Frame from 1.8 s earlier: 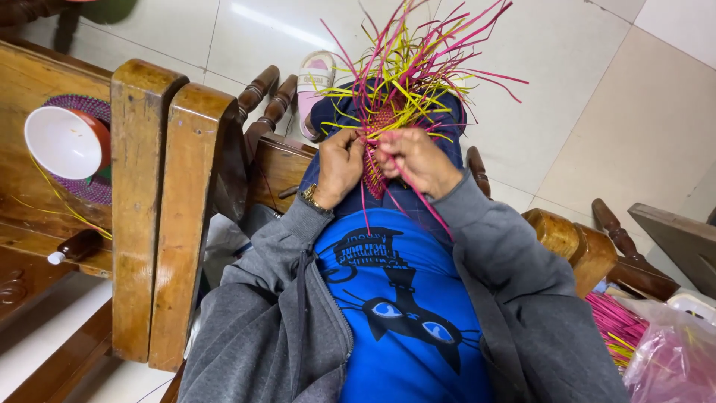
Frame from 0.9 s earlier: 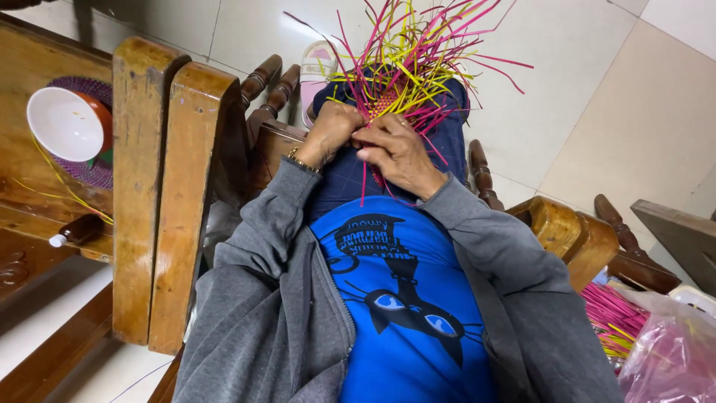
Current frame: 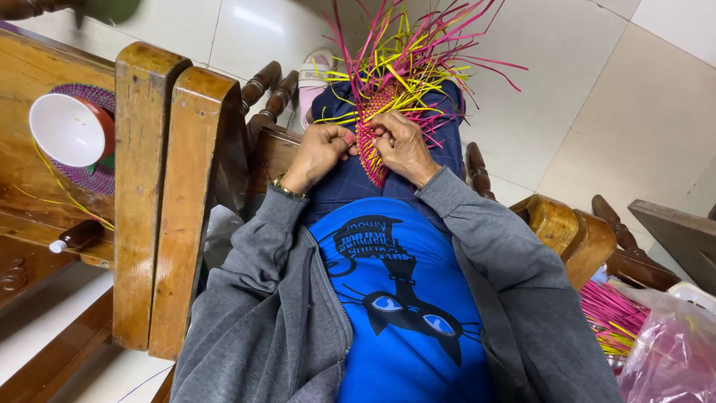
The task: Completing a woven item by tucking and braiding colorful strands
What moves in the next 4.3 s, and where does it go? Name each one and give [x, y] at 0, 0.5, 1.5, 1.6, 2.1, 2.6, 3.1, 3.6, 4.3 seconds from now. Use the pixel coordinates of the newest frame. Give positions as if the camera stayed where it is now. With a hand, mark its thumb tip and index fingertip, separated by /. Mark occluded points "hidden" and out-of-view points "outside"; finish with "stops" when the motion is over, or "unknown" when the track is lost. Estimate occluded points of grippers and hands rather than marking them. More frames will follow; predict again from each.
left hand: [351, 138]/[356, 141] [354, 135]/[352, 138] [348, 159]/[358, 159] [351, 159]/[360, 159] [361, 135]/[364, 143] [359, 130]/[360, 136] [365, 132]/[365, 138] stops
right hand: [376, 137]/[370, 126] [374, 139]/[368, 130] [374, 139]/[369, 130] [374, 139]/[369, 130] [372, 142]/[374, 127] [381, 142]/[386, 126] [364, 148]/[367, 137] [375, 139]/[376, 137] [373, 136]/[373, 132]

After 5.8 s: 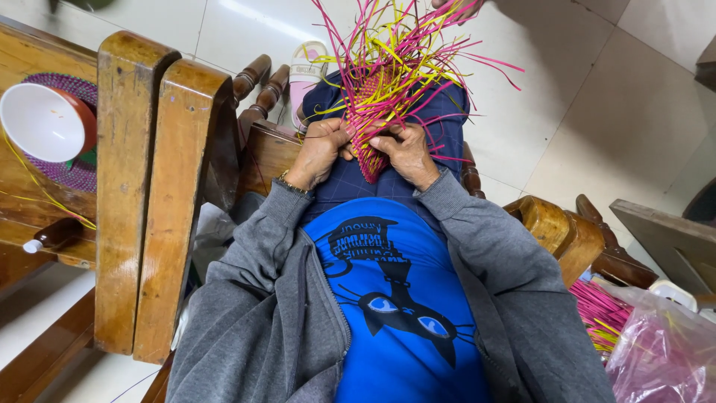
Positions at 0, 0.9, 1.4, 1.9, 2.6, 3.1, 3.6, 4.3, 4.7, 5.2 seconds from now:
left hand: [356, 128]/[355, 137] [356, 128]/[356, 136] [356, 128]/[356, 137] [358, 128]/[357, 137] [359, 148]/[362, 150] [371, 248]/[386, 219] outside [357, 335]/[387, 276] unknown
right hand: [367, 142]/[366, 132] [377, 132]/[375, 130] [377, 132]/[374, 134] [377, 129]/[375, 127] [368, 139]/[366, 117] [367, 143]/[367, 137] [362, 146]/[365, 142] [365, 147]/[350, 133] [366, 152]/[350, 133] [365, 155]/[357, 155]

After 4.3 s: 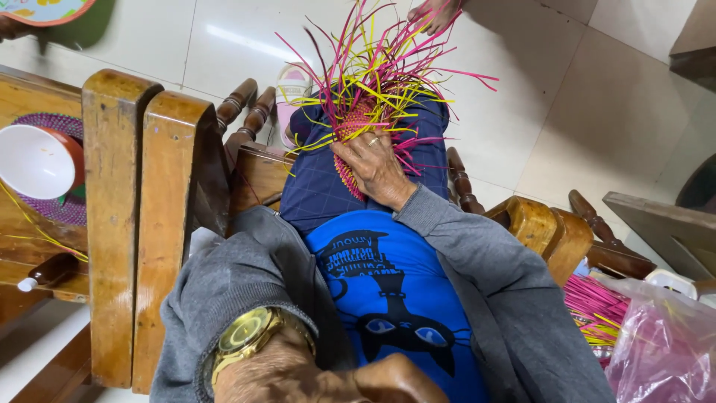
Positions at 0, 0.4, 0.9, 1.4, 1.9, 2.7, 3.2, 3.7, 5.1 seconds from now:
left hand: [320, 334]/[353, 278] outside [335, 153]/[331, 154] [337, 145]/[339, 142] [339, 145]/[343, 141] [339, 145]/[347, 135] [340, 137]/[342, 143] stops
right hand: [349, 160]/[333, 147] [351, 165]/[333, 147] [349, 167]/[342, 168] [353, 159]/[338, 156] [342, 146]/[339, 142] [349, 147]/[339, 140] [314, 172]/[310, 171] [332, 146]/[332, 143] [341, 138]/[338, 129]

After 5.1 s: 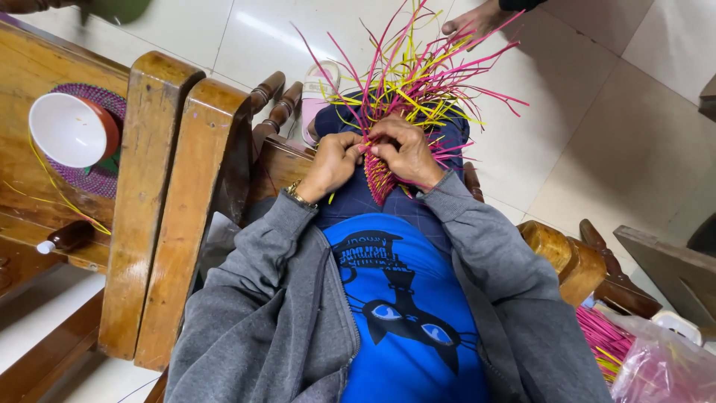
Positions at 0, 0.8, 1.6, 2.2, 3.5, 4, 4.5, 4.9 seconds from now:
right hand: [370, 144]/[368, 136] [363, 157]/[365, 150] [371, 140]/[372, 136] [367, 143]/[371, 138] [388, 141]/[385, 135] [368, 150]/[363, 132] [368, 153]/[365, 142] [373, 160]/[370, 153]

